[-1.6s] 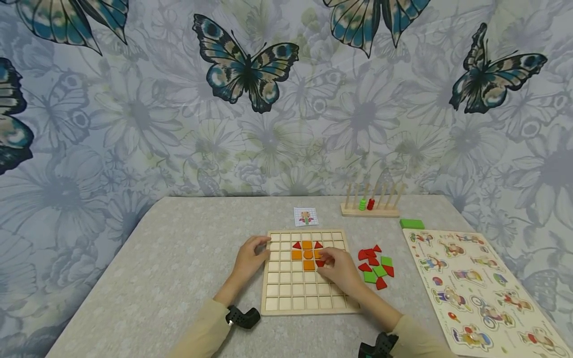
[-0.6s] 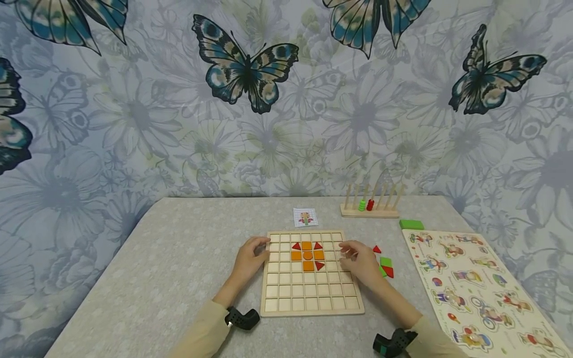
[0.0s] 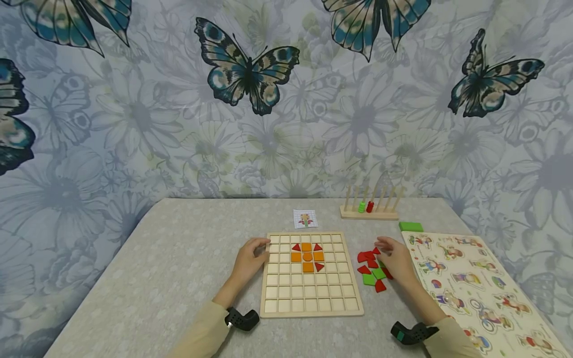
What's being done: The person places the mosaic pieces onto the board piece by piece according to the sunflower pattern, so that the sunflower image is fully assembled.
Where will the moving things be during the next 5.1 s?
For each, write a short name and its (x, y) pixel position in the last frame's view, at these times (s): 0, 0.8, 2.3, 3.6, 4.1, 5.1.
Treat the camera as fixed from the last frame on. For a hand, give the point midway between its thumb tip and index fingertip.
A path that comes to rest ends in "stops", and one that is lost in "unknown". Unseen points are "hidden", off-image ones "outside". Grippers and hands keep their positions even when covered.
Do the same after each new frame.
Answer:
red triangle tile: (376, 251) (378, 249) (298, 266) stops
green square tile: (386, 263) (386, 263) (386, 263) (387, 262) (387, 261) (327, 267)
right hand: (370, 245) (371, 245) (289, 263) (377, 256) (378, 256) (317, 264)

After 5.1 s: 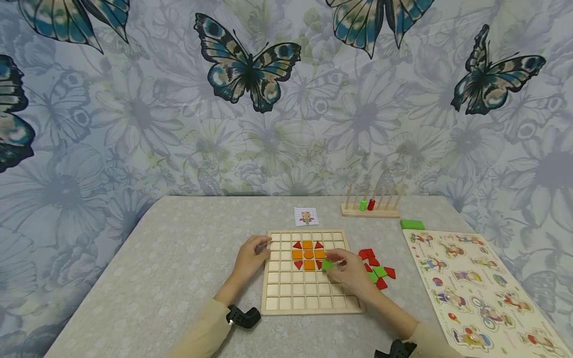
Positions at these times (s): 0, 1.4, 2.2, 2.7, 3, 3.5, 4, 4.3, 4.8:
green square tile: (328, 265) (310, 277) stops
green square tile: (380, 271) (380, 271) (380, 271) (380, 274) (381, 274) (364, 273) (315, 286) stops
right hand: (318, 262) (323, 270) (370, 269) (371, 268) (371, 271) (352, 271) (305, 285) (301, 288) (300, 288)

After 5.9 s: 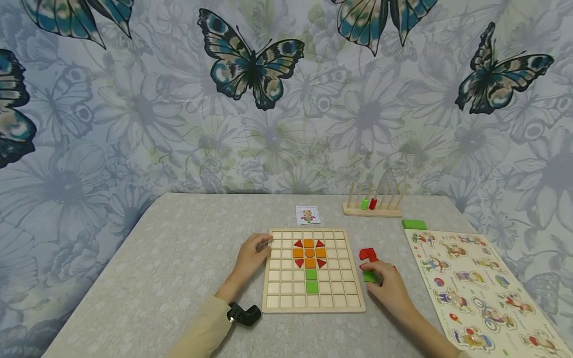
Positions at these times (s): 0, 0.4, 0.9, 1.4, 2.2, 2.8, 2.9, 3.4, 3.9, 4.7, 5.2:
green square tile: (370, 276) (368, 279) (365, 278) (325, 292) (313, 300) stops
red quarter-circle tile: (365, 267) (365, 267) (365, 267) (365, 267) (365, 267) (365, 267) (365, 267) (361, 263) (352, 265) (351, 264) (328, 273)
right hand: (356, 275) (358, 276) (356, 276) (317, 290) (303, 300) (352, 262) (351, 262) (350, 260) (342, 265) (343, 265) (320, 270)

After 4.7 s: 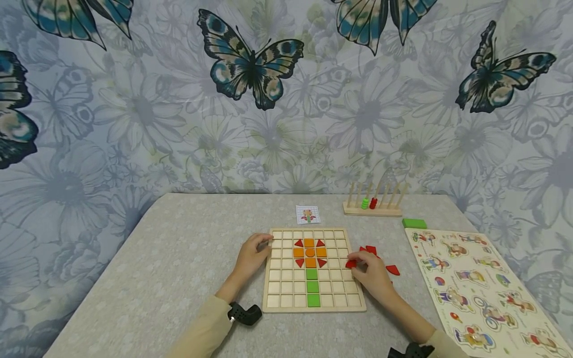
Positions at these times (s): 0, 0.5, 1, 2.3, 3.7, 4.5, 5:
red quarter-circle tile: (351, 264) (328, 272) (324, 274) stops
red quarter-circle tile: (362, 249) (362, 249) (362, 249) (361, 253) (335, 275) stops
right hand: (344, 264) (320, 269) (315, 270) (351, 251) (336, 260) (359, 249) (356, 251)

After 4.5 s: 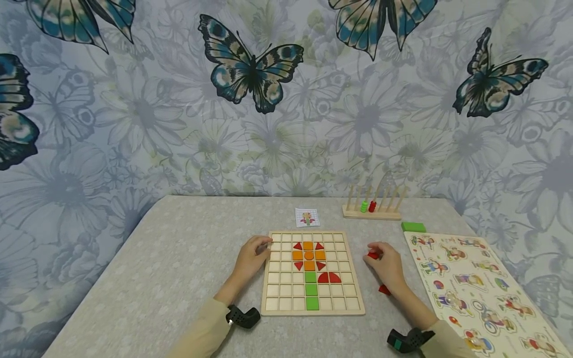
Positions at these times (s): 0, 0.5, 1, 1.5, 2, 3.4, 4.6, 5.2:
red quarter-circle tile: (373, 256) (371, 258) (352, 263) (326, 285) stops
red quarter-circle tile: (377, 264) (377, 264) (377, 264) (377, 264) (377, 264) (376, 263) (314, 265) (286, 278)
right hand: (359, 252) (355, 254) (337, 260) (311, 286) (313, 287) (365, 257) (303, 263) (276, 274)

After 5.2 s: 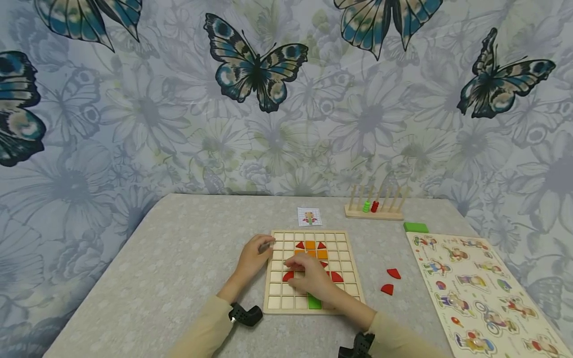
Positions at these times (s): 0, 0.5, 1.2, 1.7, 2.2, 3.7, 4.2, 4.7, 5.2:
red quarter-circle tile: (388, 289) (388, 289) (384, 286) (382, 283) (377, 284) (299, 275) stops
right hand: (279, 273) (287, 268) (358, 276) (370, 281) (364, 283) (288, 275) (303, 268) (360, 268) (380, 267)

